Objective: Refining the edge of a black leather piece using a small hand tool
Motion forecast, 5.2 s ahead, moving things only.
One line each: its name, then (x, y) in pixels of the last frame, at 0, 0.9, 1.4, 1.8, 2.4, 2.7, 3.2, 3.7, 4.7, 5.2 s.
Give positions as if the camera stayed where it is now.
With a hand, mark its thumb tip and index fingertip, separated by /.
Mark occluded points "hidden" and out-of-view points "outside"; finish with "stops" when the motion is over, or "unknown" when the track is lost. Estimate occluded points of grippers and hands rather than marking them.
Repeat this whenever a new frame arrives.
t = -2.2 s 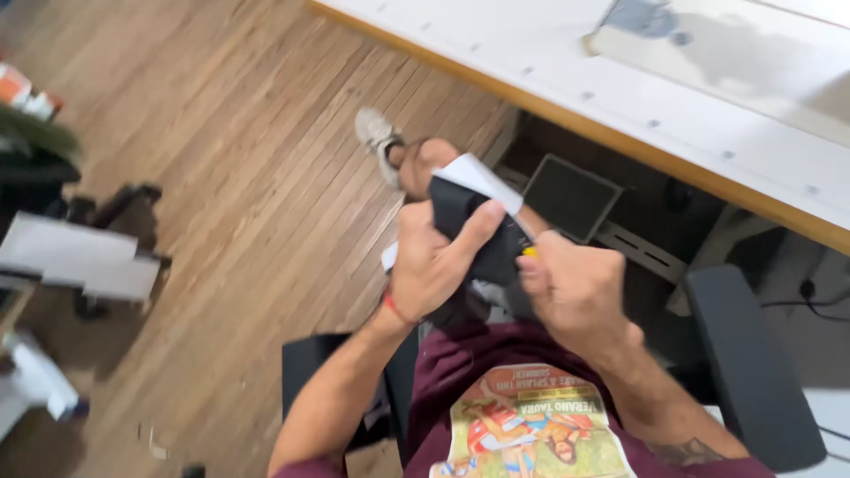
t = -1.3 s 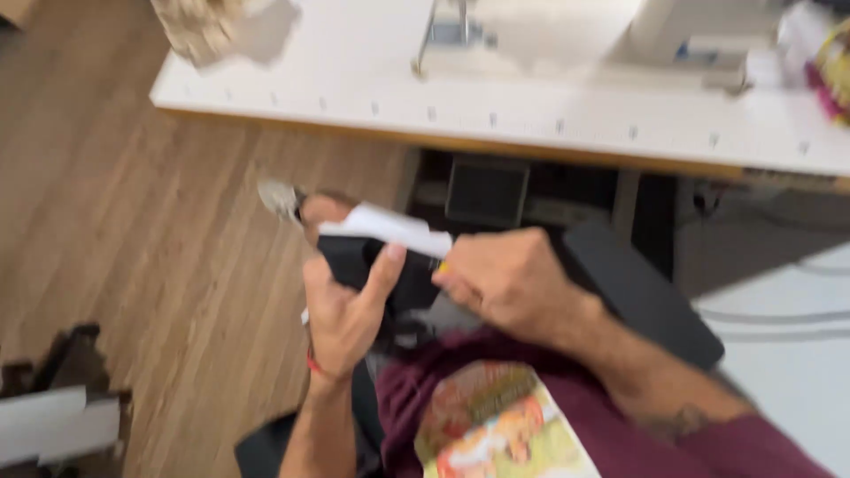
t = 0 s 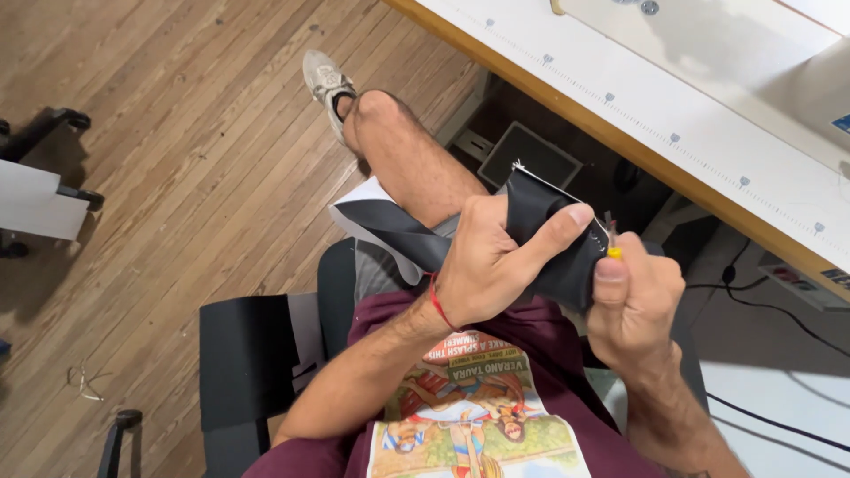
black leather piece with white backing: (529, 223) (515, 237) (504, 218) (504, 217) (505, 206) (513, 213) (513, 219) (527, 243) (517, 252) (506, 252)
yellow-handled seam ripper: (614, 250) (639, 196) (582, 286) (587, 283) (578, 264) (583, 263) (680, 255) (666, 218) (639, 224) (601, 323)
left hand: (578, 210)/(558, 254) (559, 260)/(529, 263) (551, 221)/(488, 249) (555, 218)/(488, 248) (554, 209)/(500, 252) (558, 214)/(500, 254) (552, 228)/(490, 244) (570, 274)/(507, 261) (556, 283)/(547, 291) (554, 270)/(495, 274)
right hand: (616, 266)/(601, 288) (578, 256)/(623, 235) (577, 285)/(611, 328) (581, 282)/(614, 325) (575, 278)/(581, 290) (579, 276)/(588, 301) (655, 266)/(646, 270) (570, 261)/(635, 251) (583, 263)/(618, 258) (592, 324)/(624, 367)

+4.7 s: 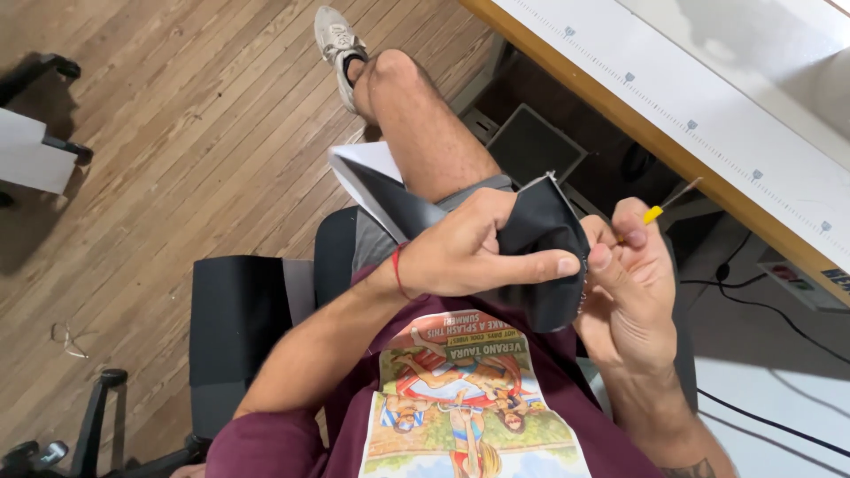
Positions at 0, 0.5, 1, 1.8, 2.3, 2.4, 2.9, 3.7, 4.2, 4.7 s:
black leather piece with white backing: (529, 232) (518, 231) (522, 240) (524, 233) (528, 234) (530, 236) (520, 232) (495, 223) (501, 244) (508, 248)
yellow-handled seam ripper: (656, 211) (608, 309) (590, 293) (585, 283) (582, 279) (583, 278) (585, 283) (699, 237) (609, 211) (607, 218)
left hand: (570, 265)/(558, 273) (567, 252)/(504, 253) (571, 262)/(488, 249) (572, 258)/(500, 254) (567, 258)/(504, 252) (563, 258)/(517, 241) (560, 258)/(513, 247) (523, 225)/(471, 244) (538, 266)/(514, 259) (545, 271)/(566, 252)
right hand: (596, 248)/(629, 245) (600, 309)/(627, 355) (594, 297)/(617, 344) (598, 291)/(581, 326) (595, 286)/(584, 328) (595, 282)/(586, 331) (591, 289)/(608, 331) (656, 247)/(677, 266) (552, 254)/(596, 243) (563, 260)/(600, 252)

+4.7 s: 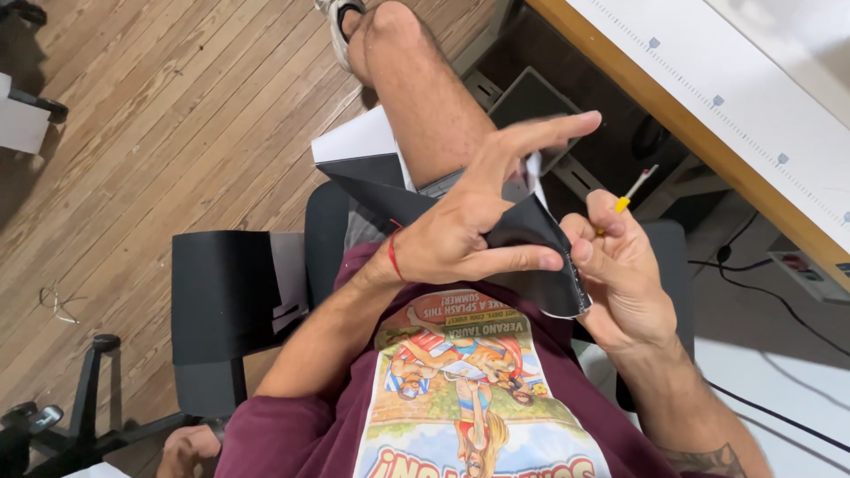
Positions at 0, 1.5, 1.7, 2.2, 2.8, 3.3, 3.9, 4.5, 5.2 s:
black leather piece with white backing: (515, 232) (486, 236) (494, 234) (498, 236) (505, 245) (503, 240) (507, 231) (515, 234) (517, 240)
yellow-handled seam ripper: (624, 202) (581, 312) (571, 308) (573, 305) (574, 304) (567, 289) (570, 293) (569, 288) (567, 279)
left hand: (558, 262)/(581, 242) (541, 271)/(541, 250) (543, 274)/(543, 258) (545, 273)/(546, 254) (552, 282)/(552, 261) (535, 273)/(540, 256) (549, 266)/(545, 246) (557, 272)/(562, 245) (552, 279)/(561, 257)
right hand: (574, 246)/(612, 237) (599, 317)/(590, 346) (592, 313)/(587, 344) (591, 304)/(596, 348) (582, 314)/(577, 339) (580, 299)/(570, 330) (576, 306)/(566, 320) (573, 304)/(575, 324) (573, 295)/(572, 314)

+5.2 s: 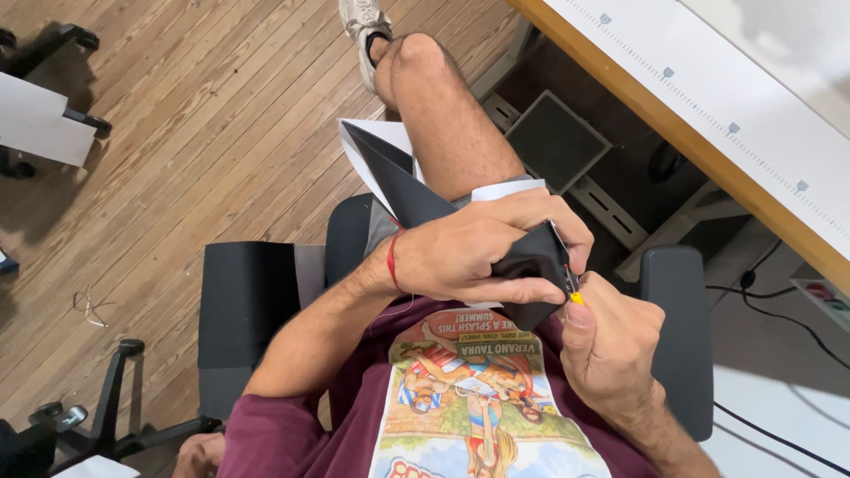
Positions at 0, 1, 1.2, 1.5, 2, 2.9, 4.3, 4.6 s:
black leather piece with white backing: (526, 255) (517, 260) (435, 216) (434, 220) (440, 229) (540, 271) (547, 268) (540, 262)
yellow-handled seam ripper: (576, 296) (660, 285) (689, 283) (681, 270) (690, 248) (646, 224) (683, 244) (635, 327)
left hand: (559, 294)/(568, 273) (548, 290)/(520, 260) (564, 310)/(528, 283) (570, 320)/(558, 294) (574, 291)/(553, 276) (578, 297)/(597, 278) (576, 293)/(578, 285) (570, 284)/(568, 275)
right hand: (582, 311)/(581, 331) (640, 292)/(629, 312) (579, 285)/(656, 309) (570, 293)/(641, 295) (583, 270)/(645, 272) (577, 267)/(624, 259) (609, 279)/(650, 274) (654, 334)/(640, 347)

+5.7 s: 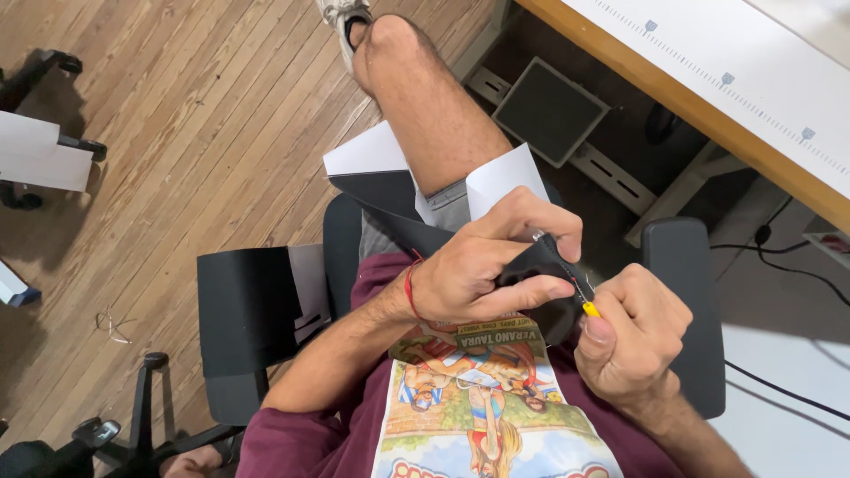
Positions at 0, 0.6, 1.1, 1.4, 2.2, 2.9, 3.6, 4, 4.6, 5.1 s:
black leather piece with white backing: (521, 263) (517, 262) (519, 262) (517, 263) (520, 249) (531, 278) (528, 276) (525, 259) stops
yellow-handled seam ripper: (590, 307) (582, 300) (583, 303) (585, 300) (588, 284) (578, 293) (585, 303) (675, 267) (646, 210) (653, 292)
left hand: (560, 288)/(556, 280) (552, 281)/(555, 272) (557, 282)/(558, 278) (560, 283)/(556, 274) (558, 258)/(567, 256) (560, 229)/(554, 265) (544, 207)/(562, 255) (562, 255)/(562, 260) (556, 271)/(570, 256) (546, 274)/(555, 267)
right hand: (599, 322)/(602, 326) (585, 312)/(593, 323) (589, 319)/(581, 321) (592, 315)/(584, 320) (596, 297)/(583, 315) (575, 300)/(584, 313) (581, 304)/(589, 322) (580, 271)/(639, 290) (576, 259)/(630, 251) (661, 310)/(621, 319)

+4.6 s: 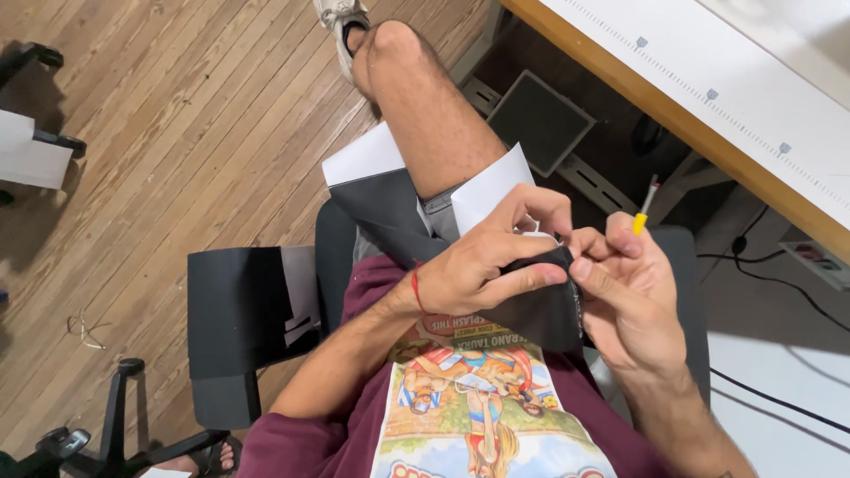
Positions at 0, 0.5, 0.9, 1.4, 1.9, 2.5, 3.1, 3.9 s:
yellow-handled seam ripper: (641, 219) (651, 298) (587, 323) (585, 314) (579, 309) (584, 310) (588, 305) (587, 301)
left hand: (557, 275)/(571, 261) (548, 278)/(555, 272) (546, 282)/(556, 272) (548, 284)/(555, 275) (549, 287)/(553, 276) (554, 291)/(558, 277) (565, 298)/(577, 277) (548, 259)/(558, 263)
right hand: (575, 265)/(625, 258) (661, 314)/(618, 324) (594, 325)/(608, 339) (586, 321)/(599, 328) (583, 320)/(590, 323) (584, 322)/(591, 330) (591, 317)/(596, 329) (591, 315)/(584, 323)

